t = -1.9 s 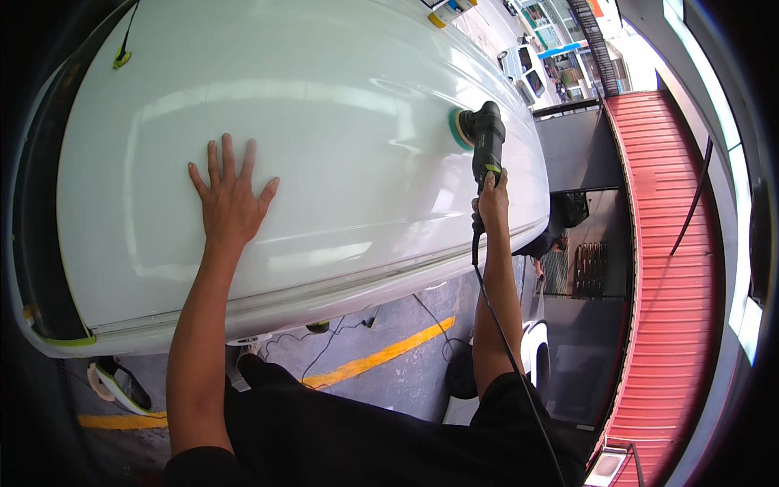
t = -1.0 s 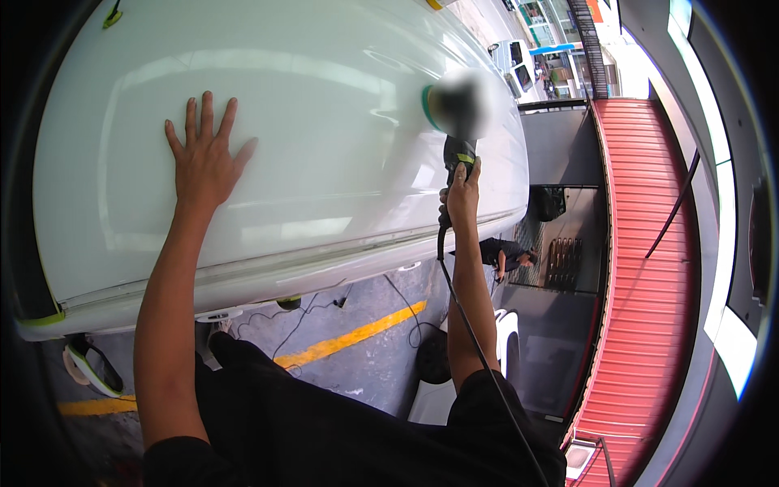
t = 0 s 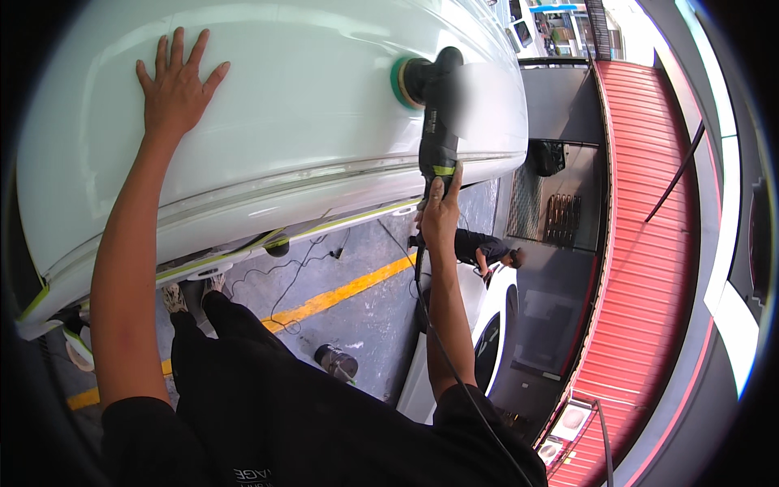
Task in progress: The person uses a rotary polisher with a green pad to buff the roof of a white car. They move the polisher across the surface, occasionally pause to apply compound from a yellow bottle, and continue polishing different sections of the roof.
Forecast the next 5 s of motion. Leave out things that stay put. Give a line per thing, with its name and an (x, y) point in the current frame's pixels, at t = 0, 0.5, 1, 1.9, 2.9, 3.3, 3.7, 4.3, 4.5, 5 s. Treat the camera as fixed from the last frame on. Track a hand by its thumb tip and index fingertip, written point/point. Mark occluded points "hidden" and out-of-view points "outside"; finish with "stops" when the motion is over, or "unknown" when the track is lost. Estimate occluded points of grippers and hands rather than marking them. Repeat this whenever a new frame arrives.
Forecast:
black rotary polisher with green pad: (439, 118) (458, 124) (431, 106) (430, 103) (348, 89) (448, 114) (450, 109) (296, 132) (311, 162) (457, 175)
right hand: (436, 180)/(459, 166) (458, 168)/(477, 160) (429, 176)/(454, 161) (424, 178)/(452, 163) (356, 180)/(395, 146) (446, 168)/(470, 157) (449, 161)/(471, 152) (313, 239)/(351, 197) (326, 266)/(362, 228) (441, 232)/(463, 220)

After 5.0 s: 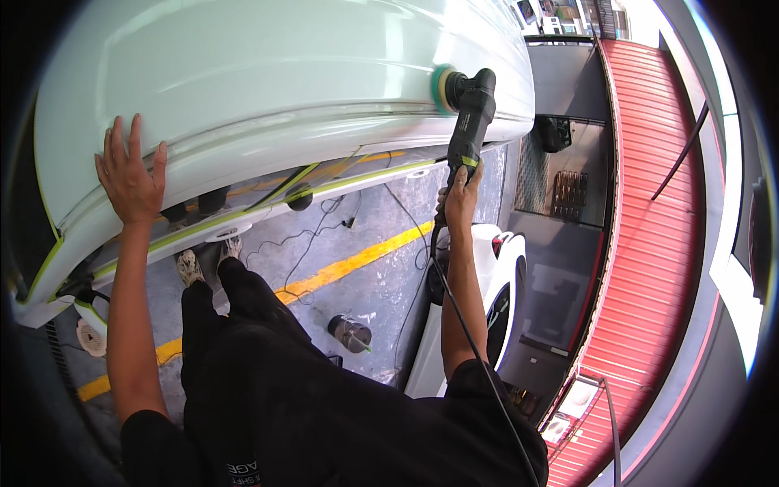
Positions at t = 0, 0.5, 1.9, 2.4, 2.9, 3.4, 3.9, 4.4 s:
black rotary polisher with green pad: (472, 118) (373, 100) (321, 112) (194, 108) (400, 58) (434, 62) (441, 68) (447, 67)
left hand: (159, 141)/(138, 113) (178, 154)/(156, 126) (342, 147)/(297, 110) (225, 135)/(198, 115) (193, 144)/(165, 111) (197, 144)/(168, 112) (193, 147)/(166, 117) (194, 149)/(169, 119)
right hand: (461, 168)/(480, 160) (364, 194)/(399, 166) (320, 228)/(356, 197) (255, 218)/(282, 188) (390, 136)/(384, 149) (416, 131)/(404, 143) (424, 136)/(414, 147) (429, 130)/(414, 140)

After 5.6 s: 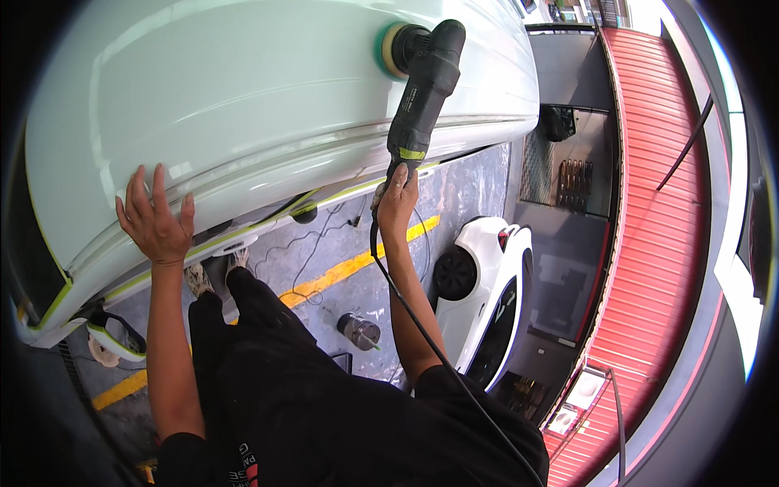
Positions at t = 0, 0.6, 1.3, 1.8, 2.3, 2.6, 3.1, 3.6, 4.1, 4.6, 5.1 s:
black rotary polisher with green pad: (426, 89) (430, 88) (443, 91) (446, 91) (425, 91) (364, 79) (408, 83) (460, 95) (471, 92) (389, 79) (419, 83)
left hand: (187, 191)/(159, 164) (180, 195)/(153, 166) (178, 198)/(152, 170) stops
right hand: (401, 165)/(392, 167) (405, 162)/(397, 165) (419, 157)/(409, 161) (422, 155)/(412, 160) (398, 158)/(390, 165) (336, 176)/(348, 177) (371, 156)/(370, 165) (423, 141)/(412, 149) (439, 134)/(426, 142) (354, 164)/(358, 172) (386, 155)/(380, 161)

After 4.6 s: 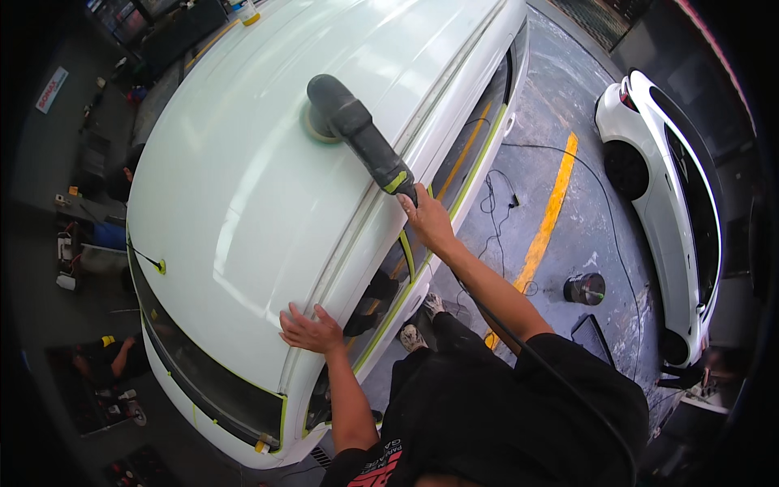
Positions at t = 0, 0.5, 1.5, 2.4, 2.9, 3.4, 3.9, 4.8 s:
black rotary polisher with green pad: (357, 128) (376, 104) (301, 205) (254, 354) (177, 315) (184, 334) (200, 360) (232, 346)
left hand: (314, 304)/(290, 304) (317, 303)/(290, 304) (317, 297)/(291, 298) (277, 358)/(274, 344) (285, 361)/(270, 369) (285, 365)/(272, 372) stops
right hand: (399, 196)/(415, 193) (413, 167)/(424, 170) (364, 257)/(377, 256) (334, 367)/(315, 342) (214, 314)/(211, 290) (219, 325)/(225, 304) (234, 348)/(235, 327) (260, 325)/(254, 302)

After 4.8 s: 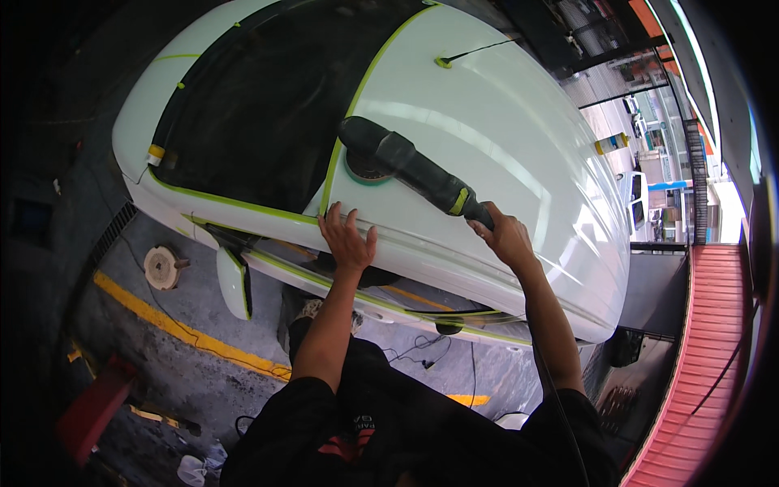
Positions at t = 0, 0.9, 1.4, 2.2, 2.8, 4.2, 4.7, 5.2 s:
black rotary polisher with green pad: (408, 164) (390, 151) (413, 182) (538, 135) (548, 161) (562, 279) (464, 251) (523, 286)
left hand: (374, 226)/(353, 207) (324, 257)/(298, 243) (318, 233)/(291, 222) (352, 208)/(327, 195) (349, 205)/(324, 193) (351, 202)/(325, 191) (345, 195)/(318, 184) (433, 238)/(426, 214)
right hand: (469, 222)/(481, 212) (454, 197)/(470, 188) (484, 227)/(496, 218) (534, 184)/(537, 194) (518, 200)/(521, 210) (526, 325)/(523, 335) (451, 332)/(464, 336) (489, 348)/(493, 356)

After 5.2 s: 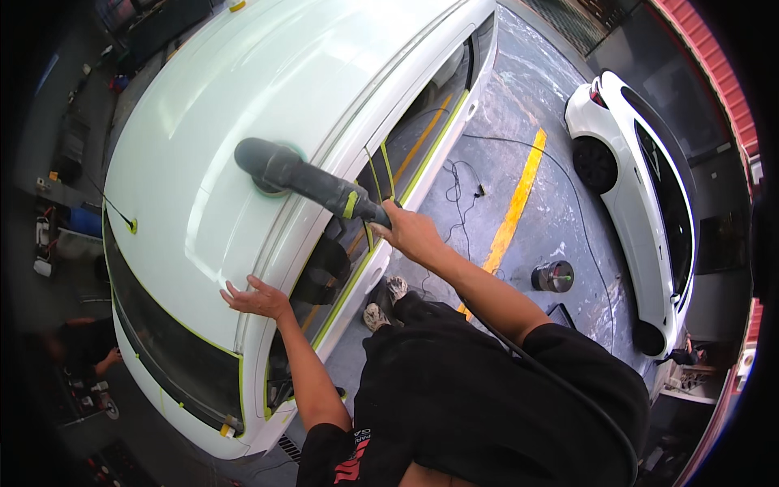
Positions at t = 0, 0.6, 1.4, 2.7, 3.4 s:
black rotary polisher with green pad: (299, 178) (422, 40) (380, 41) (290, 201) (289, 326)
left hand: (248, 275)/(227, 282) (266, 236)/(243, 240) (269, 236)/(244, 240) (286, 191)/(302, 189) (296, 328)/(297, 308)
right hand: (371, 228)/(391, 216) (447, 87)/(459, 92) (426, 82)/(439, 83) (348, 273)/(350, 244) (377, 360)/(366, 321)

